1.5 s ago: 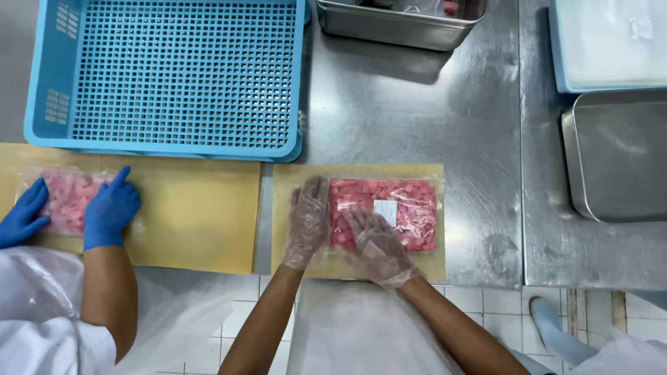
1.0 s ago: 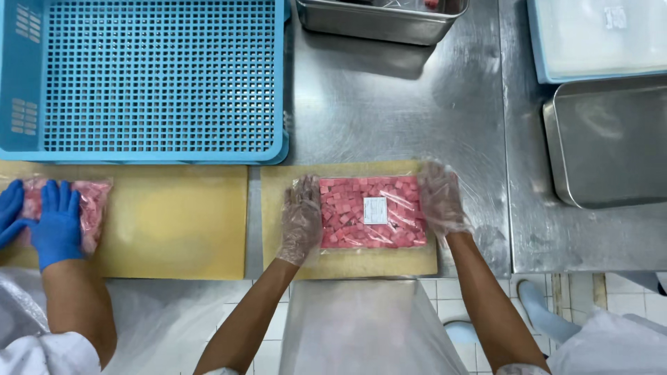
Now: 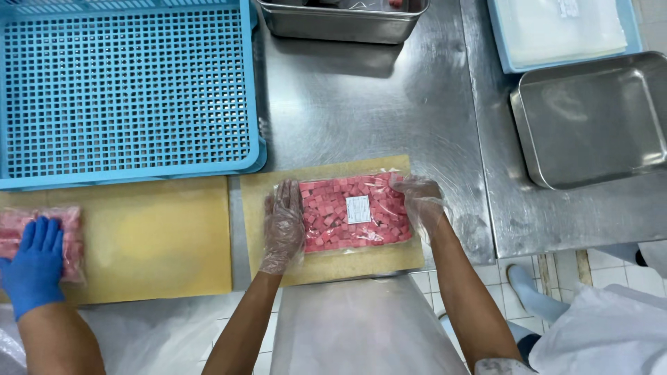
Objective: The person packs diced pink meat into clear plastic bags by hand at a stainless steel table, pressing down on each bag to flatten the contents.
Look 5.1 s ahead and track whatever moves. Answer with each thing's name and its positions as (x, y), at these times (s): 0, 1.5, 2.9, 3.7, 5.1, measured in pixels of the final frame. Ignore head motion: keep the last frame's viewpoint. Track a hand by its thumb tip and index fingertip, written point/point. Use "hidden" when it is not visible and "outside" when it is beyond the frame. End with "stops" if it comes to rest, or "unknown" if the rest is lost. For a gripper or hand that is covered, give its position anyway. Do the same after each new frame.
right hand: (397, 186)/(394, 188) (384, 186)/(397, 177) (394, 179)/(406, 159) (393, 197)/(394, 177) (375, 198)/(378, 175)

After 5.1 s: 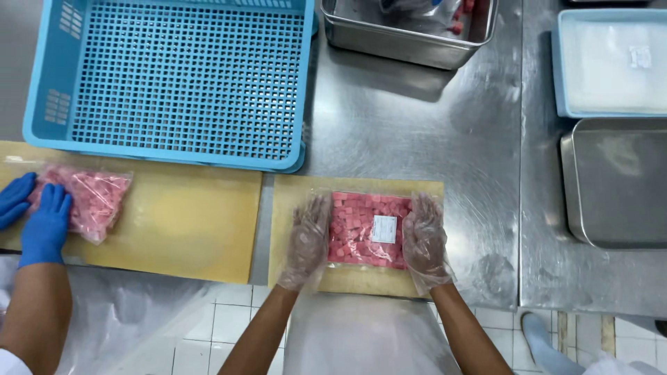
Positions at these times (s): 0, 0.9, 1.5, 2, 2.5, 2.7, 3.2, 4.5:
flat labeled plastic bag of diced pink meat: (370, 229) (319, 259) (325, 256) (316, 262) (356, 250) (365, 252) (393, 247) (56, 58)
left hand: (321, 233)/(329, 199) (305, 249)/(288, 243) (315, 262)/(308, 260) (319, 271)/(313, 256) (332, 237)/(331, 230) (338, 242)/(322, 221) (340, 235)/(323, 222) (171, 118)/(163, 112)
right hand: (406, 219)/(413, 196) (322, 188)/(319, 183) (331, 192)/(326, 188) (337, 189)/(340, 182) (351, 186)/(350, 183) (372, 196)/(380, 188) (438, 232)/(437, 231) (266, 107)/(271, 111)

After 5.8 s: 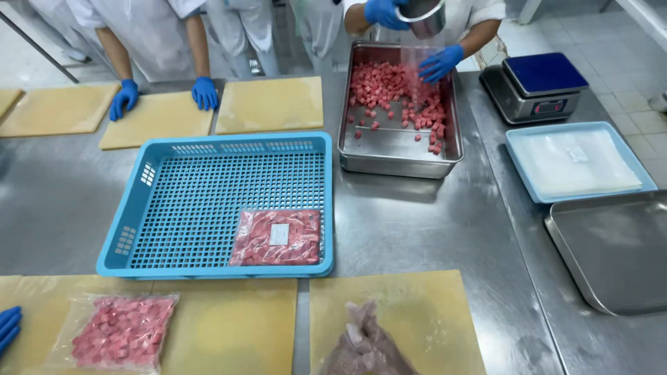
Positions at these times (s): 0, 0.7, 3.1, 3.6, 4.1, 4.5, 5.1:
left hand: (73, 337)/(87, 304) (306, 306)/(302, 283) (172, 291)/(178, 283) (355, 325)/(349, 305) (354, 323)/(351, 306) stops
right hand: (366, 310)/(352, 331) (402, 340)/(385, 313) (362, 326)/(352, 305) unknown

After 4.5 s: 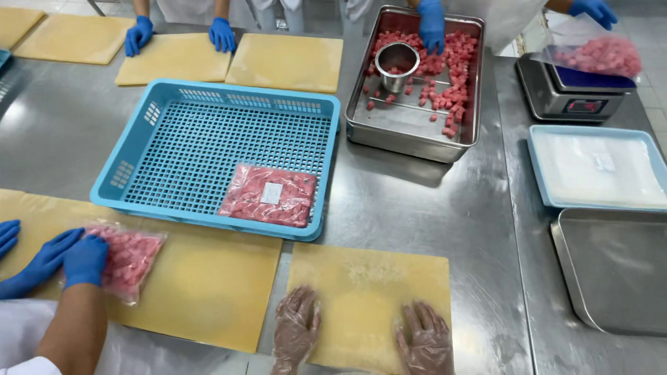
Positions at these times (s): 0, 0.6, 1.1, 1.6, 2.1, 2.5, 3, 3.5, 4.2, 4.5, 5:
loosely filled plastic bag of diced pink meat: (596, 54) (596, 54) (596, 54) (596, 54) (596, 54) (596, 54) (596, 54) (596, 54) (596, 54) (596, 54) (249, 88)
left hand: (316, 308)/(313, 290) (317, 307)/(314, 289) (317, 307)/(313, 290) (316, 305)/(313, 290) (310, 306)/(308, 292) (315, 310)/(312, 288) (311, 305)/(319, 287) (315, 300)/(312, 280) (206, 276)/(210, 267) (333, 309)/(331, 293) (329, 306)/(325, 288)
right hand: (400, 330)/(407, 304) (399, 330)/(406, 304) (400, 330)/(407, 304) (402, 328)/(407, 305) (400, 328)/(408, 303) (396, 325)/(402, 310) (399, 323)/(410, 297) (398, 321)/(411, 295) (346, 201)/(351, 200) (297, 88)/(317, 100) (286, 60)/(295, 76)

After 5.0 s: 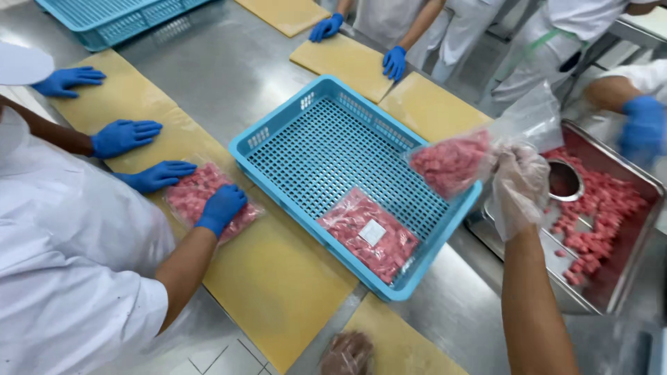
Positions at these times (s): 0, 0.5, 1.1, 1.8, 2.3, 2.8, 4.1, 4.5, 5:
loosely filled plastic bag of diced pink meat: (464, 158) outside outside outside outside outside outside outside outside
left hand: (368, 370)/(370, 346) outside/(427, 357) outside outside/(462, 341) outside outside (381, 374)/(376, 371) outside outside/(383, 373)
right hand: (507, 150)/(503, 166) outside outside outside outside outside outside outside outside

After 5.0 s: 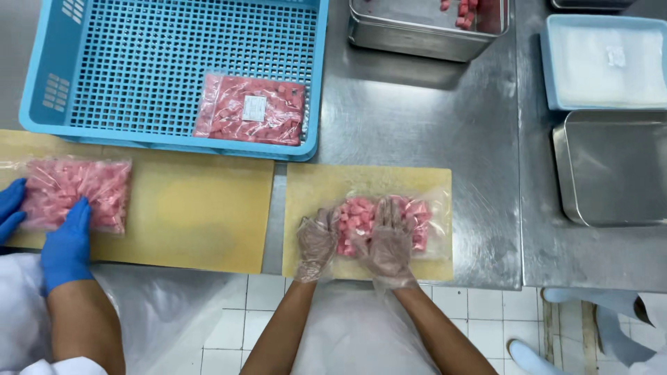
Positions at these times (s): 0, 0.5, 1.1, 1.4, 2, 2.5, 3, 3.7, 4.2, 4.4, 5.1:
left hand: (337, 214)/(329, 218) (332, 211)/(329, 216) (335, 211)/(332, 216) (334, 212)/(329, 219) (335, 199)/(325, 206) (335, 204)/(324, 208) (332, 203)/(326, 208) (326, 205)/(322, 206) (328, 203)/(321, 206) stops
right hand: (349, 235)/(380, 205) (339, 254)/(365, 214) (334, 274)/(348, 233) (337, 275)/(345, 228) (327, 256)/(343, 207) (331, 248)/(351, 200) (324, 227)/(339, 194) (351, 227)/(376, 198) (353, 222)/(375, 196) (343, 225)/(365, 194) (342, 245)/(371, 209)

